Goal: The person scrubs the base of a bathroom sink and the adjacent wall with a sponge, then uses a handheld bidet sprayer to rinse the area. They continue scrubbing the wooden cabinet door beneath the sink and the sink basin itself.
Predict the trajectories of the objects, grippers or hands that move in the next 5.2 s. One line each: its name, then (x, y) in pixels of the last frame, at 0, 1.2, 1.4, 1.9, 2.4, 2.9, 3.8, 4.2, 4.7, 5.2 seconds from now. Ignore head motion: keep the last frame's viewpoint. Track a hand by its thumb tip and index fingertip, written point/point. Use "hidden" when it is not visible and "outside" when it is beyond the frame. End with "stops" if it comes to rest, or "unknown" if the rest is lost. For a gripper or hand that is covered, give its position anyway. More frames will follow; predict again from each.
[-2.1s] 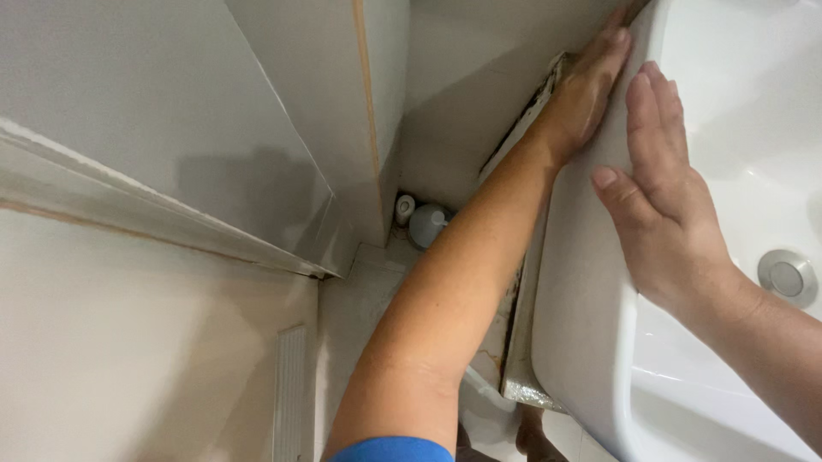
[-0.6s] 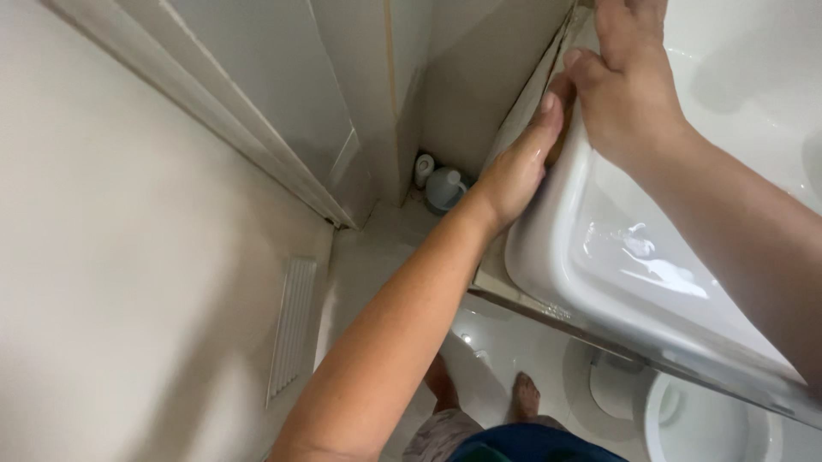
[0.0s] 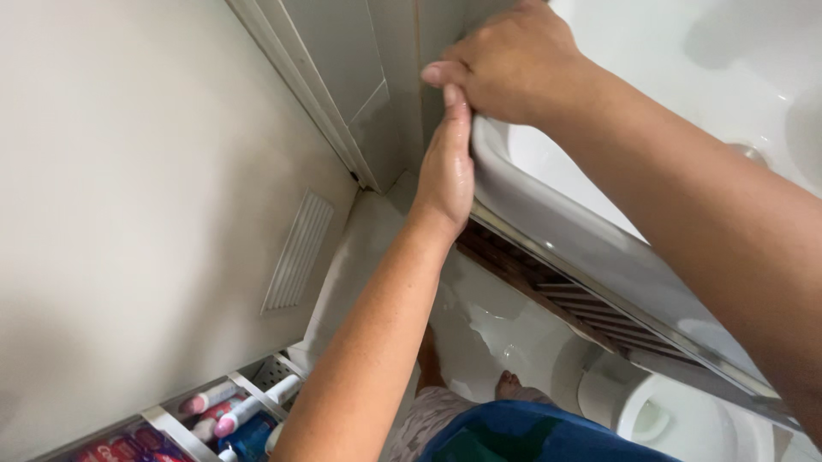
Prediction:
yellow and green sponge: hidden (658, 288) (522, 218) (611, 262) (623, 281) (553, 253) (785, 379) outside outside outside
left hand: (446, 93)/(478, 81) (816, 355)/(623, 257) (594, 249)/(498, 191) (719, 273)/(593, 247) (757, 299)/(604, 269) (641, 268)/(520, 225) outside outside outside outside
right hand: (434, 72)/(458, 78) (501, 179)/(485, 103) (497, 168)/(493, 98) (502, 174)/(497, 100) (592, 225)/(574, 157) (645, 256)/(603, 206) outside outside outside outside

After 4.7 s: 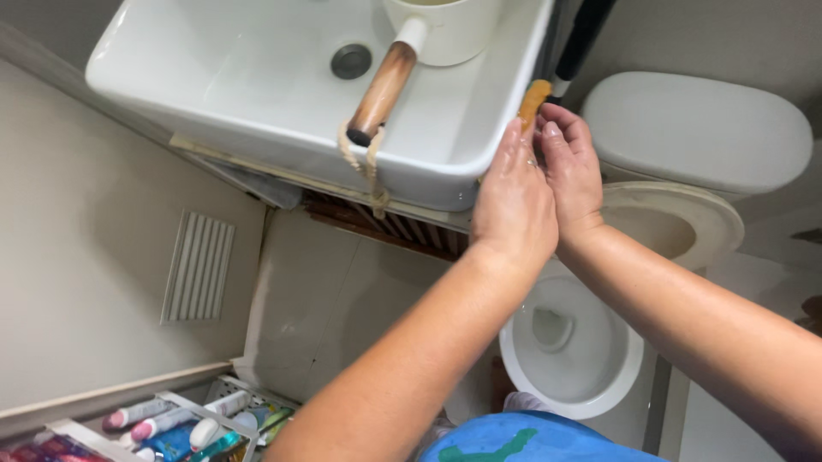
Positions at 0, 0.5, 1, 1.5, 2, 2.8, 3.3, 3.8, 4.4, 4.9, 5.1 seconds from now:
yellow and green sponge: (533, 103) (541, 72) (510, 118) (518, 109) (508, 130) (494, 172) (500, 151) hidden hidden (507, 128) (516, 155)
left hand: (543, 191)/(527, 148) (528, 104)/(543, 11) outside (554, 2)/outside (552, 34)/outside (545, 112)/(572, 112) (525, 112)/(555, 111) (498, 134)/(538, 120) (527, 122)/(583, 90) (520, 145)/(572, 137) (517, 151)/(558, 151)
right hand: (552, 123)/(544, 106) (519, 124)/(531, 83) (518, 105)/(540, 46) (513, 143)/(533, 83) (514, 155)/(523, 113) (503, 174)/(511, 138) (511, 143)/(503, 126) (511, 124)/(499, 128) (515, 121)/(504, 119) (490, 151)/(494, 142) (500, 157)/(497, 152)

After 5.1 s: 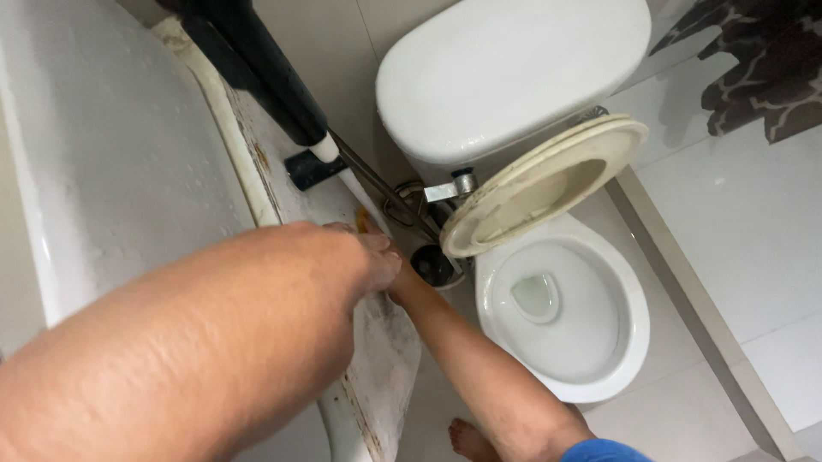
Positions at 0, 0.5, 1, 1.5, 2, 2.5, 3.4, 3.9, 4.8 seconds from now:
yellow and green sponge: (363, 221) (377, 261) (391, 303) (406, 319) (396, 353) (407, 307) (359, 256) (357, 279) hidden
left hand: (330, 326)/(388, 262) (335, 358)/(360, 324) (366, 373)/(377, 383) (372, 364)/(386, 367) (354, 361)/(367, 370) (336, 365)/(361, 358) (312, 360)/(339, 347) (315, 346)/(334, 325) (345, 343)/(332, 341)
right hand: (347, 243)/(343, 230) (374, 280)/(362, 275) (398, 323)/(388, 284) (414, 330)/(405, 302) (414, 381)/(395, 336) (410, 313)/(406, 290) (376, 275)/(365, 242) (377, 305)/(361, 265) (325, 193)/(314, 203)

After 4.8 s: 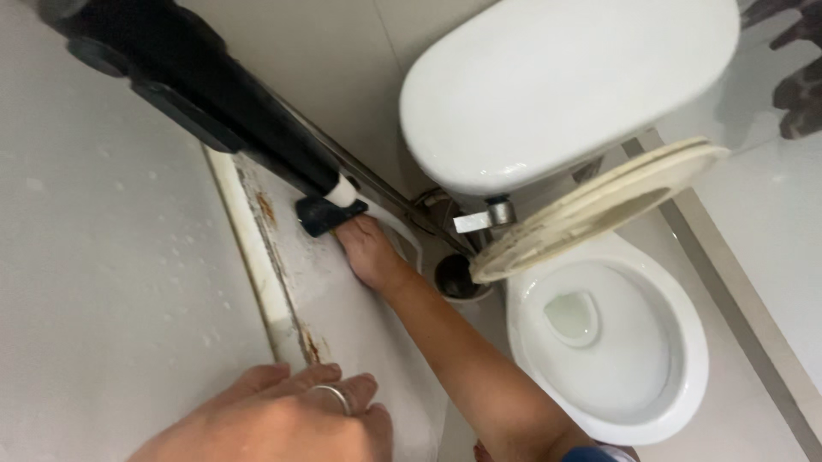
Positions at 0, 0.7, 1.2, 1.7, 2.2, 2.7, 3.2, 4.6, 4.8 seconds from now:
yellow and green sponge: hidden (279, 134) (302, 134) (276, 164) (263, 121) (254, 108) (289, 160) (331, 159) (332, 166)
black handheld bidet sprayer: (205, 92) (406, 88) hidden hidden hidden hidden hidden hidden hidden
left hand: (359, 427)/(345, 417) (345, 318)/(345, 297) (345, 327)/(341, 306) (357, 346)/(348, 314) (372, 341)/(356, 317) (363, 341)/(355, 311) (362, 345)/(348, 321) (337, 343)/(335, 310) (331, 341)/(338, 313)
right hand: (342, 218)/(331, 227) (305, 157)/(281, 113) (317, 140)/(307, 107) (320, 196)/(305, 176) (282, 132)/(264, 118) (260, 127)/(232, 82) (311, 175)/(295, 153) (344, 186)/(327, 150) (353, 203)/(337, 173)

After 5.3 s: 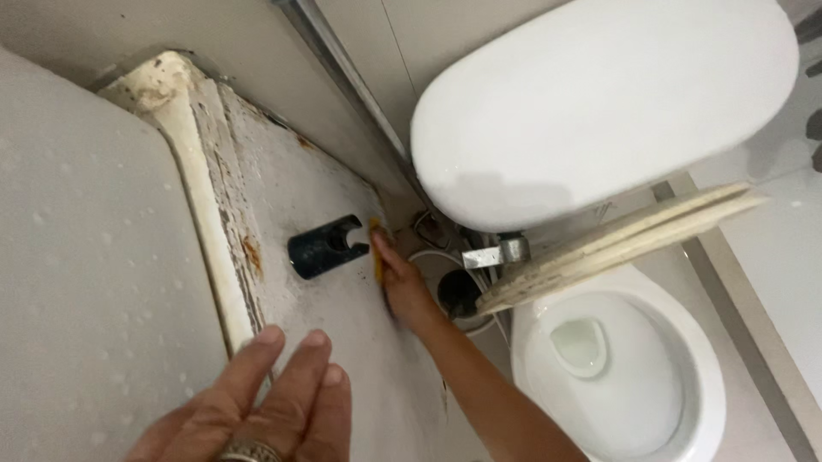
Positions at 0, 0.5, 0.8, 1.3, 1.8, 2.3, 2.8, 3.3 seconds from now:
yellow and green sponge: (376, 250) (349, 189) (370, 203) (368, 198) (399, 331) (394, 275) (389, 384) outside
left hand: (321, 428)/(324, 375) (336, 415)/(338, 385) (317, 403)/(317, 377) (337, 399)/(333, 380) (335, 435)/(332, 374) outside/(320, 320) (324, 389)/(362, 308) outside/(361, 420)
right hand: (388, 272)/(374, 235) (354, 230)/(351, 182) (381, 221)/(368, 188) (375, 214)/(365, 182) (409, 341)/(394, 303) (404, 297)/(391, 254) (404, 393)/(384, 335) outside

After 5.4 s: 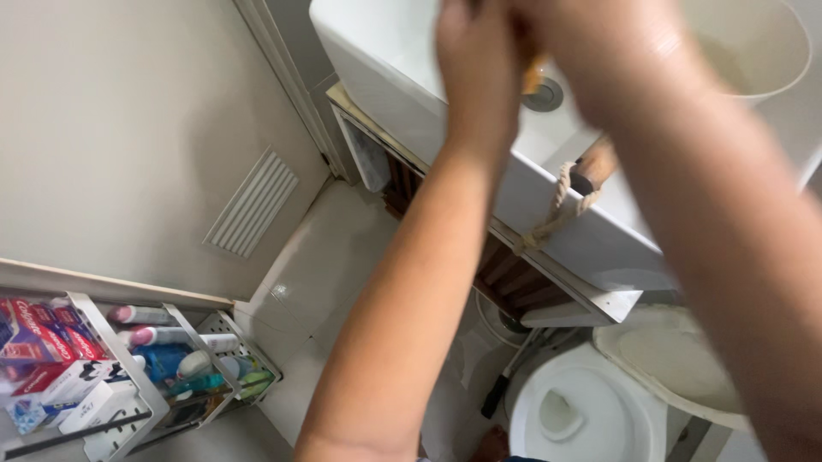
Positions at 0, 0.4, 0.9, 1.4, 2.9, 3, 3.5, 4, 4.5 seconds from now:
yellow and green sponge: (530, 67) (341, 169) (379, 161) (391, 180) (393, 180) (387, 176) (346, 141) (337, 119) (333, 97)
left hand: outside/(518, 4) (341, 166)/(346, 169) (364, 163)/(376, 158) (381, 174)/(386, 162) (378, 183)/(385, 174) (374, 183)/(380, 176) (360, 156)/(352, 139) (348, 135)/(341, 121) (356, 120)/(350, 106)

